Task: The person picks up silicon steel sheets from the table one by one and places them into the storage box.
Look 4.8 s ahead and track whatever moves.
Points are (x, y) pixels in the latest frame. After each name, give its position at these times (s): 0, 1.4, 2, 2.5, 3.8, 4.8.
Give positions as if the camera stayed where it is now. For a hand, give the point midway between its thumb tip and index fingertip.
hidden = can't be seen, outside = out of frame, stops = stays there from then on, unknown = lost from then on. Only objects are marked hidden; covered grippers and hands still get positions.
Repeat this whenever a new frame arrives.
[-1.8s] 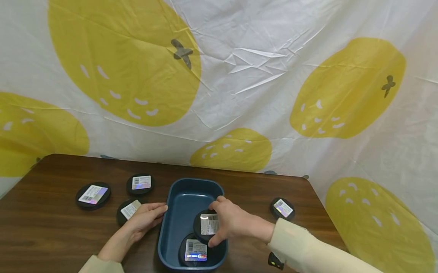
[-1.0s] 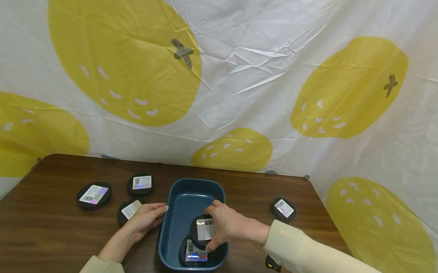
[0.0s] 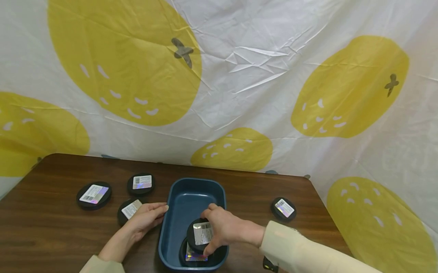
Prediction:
black round disc with label: (202, 234) (201, 241) (201, 243) stops
right hand: (201, 229) (200, 234) (199, 236) (199, 237) (198, 238) (204, 226)

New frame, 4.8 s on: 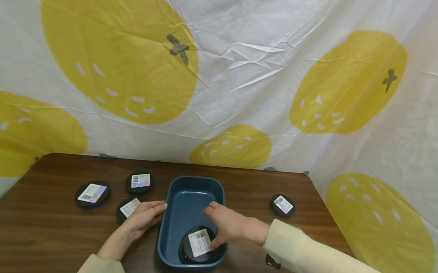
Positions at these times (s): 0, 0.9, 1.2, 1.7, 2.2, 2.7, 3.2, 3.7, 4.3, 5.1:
right hand: (203, 224) (218, 215) (223, 213) (234, 212) (243, 210) (255, 207) (261, 207) (268, 208) (278, 207) (283, 207)

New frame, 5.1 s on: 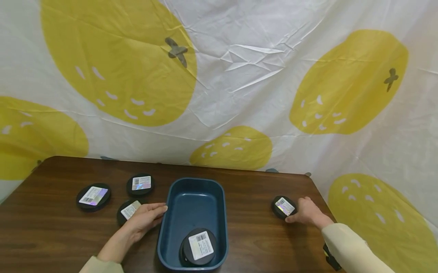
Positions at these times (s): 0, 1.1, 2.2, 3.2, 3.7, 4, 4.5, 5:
black round disc with label: (284, 207) (283, 206) (286, 207) (284, 207) (281, 207) (276, 207) (272, 206) (263, 206)
right hand: (284, 209) (279, 208) (283, 208) (280, 206) (277, 207) (274, 206) (270, 205) (262, 204)

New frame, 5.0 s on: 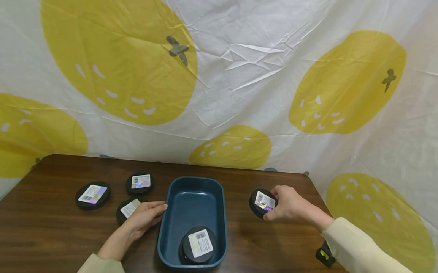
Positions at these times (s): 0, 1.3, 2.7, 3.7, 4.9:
black round disc with label: (264, 203) (247, 209) (229, 213) (219, 221) (208, 224)
right hand: (262, 202) (247, 207) (229, 210) (221, 218) (211, 220)

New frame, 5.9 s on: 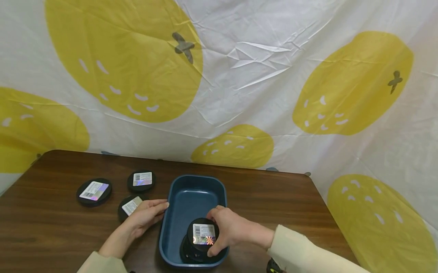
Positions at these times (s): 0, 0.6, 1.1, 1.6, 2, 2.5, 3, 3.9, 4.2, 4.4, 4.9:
right hand: (206, 229) (204, 231) (204, 232) (203, 232) (203, 232) (203, 232) (204, 229) (210, 209) (213, 206) (213, 204) (216, 198)

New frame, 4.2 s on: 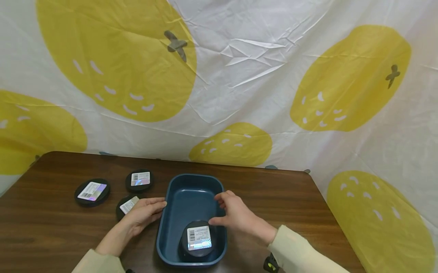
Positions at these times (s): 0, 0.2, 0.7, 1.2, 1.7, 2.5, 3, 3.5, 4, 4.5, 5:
left hand: (169, 197) (169, 197) (168, 197) (166, 196) (160, 193) (152, 185) (150, 182) (147, 176) (144, 165) (148, 168) (149, 174)
right hand: (210, 205) (211, 203) (214, 197) (219, 190) (222, 187) (222, 190) (221, 192) stops

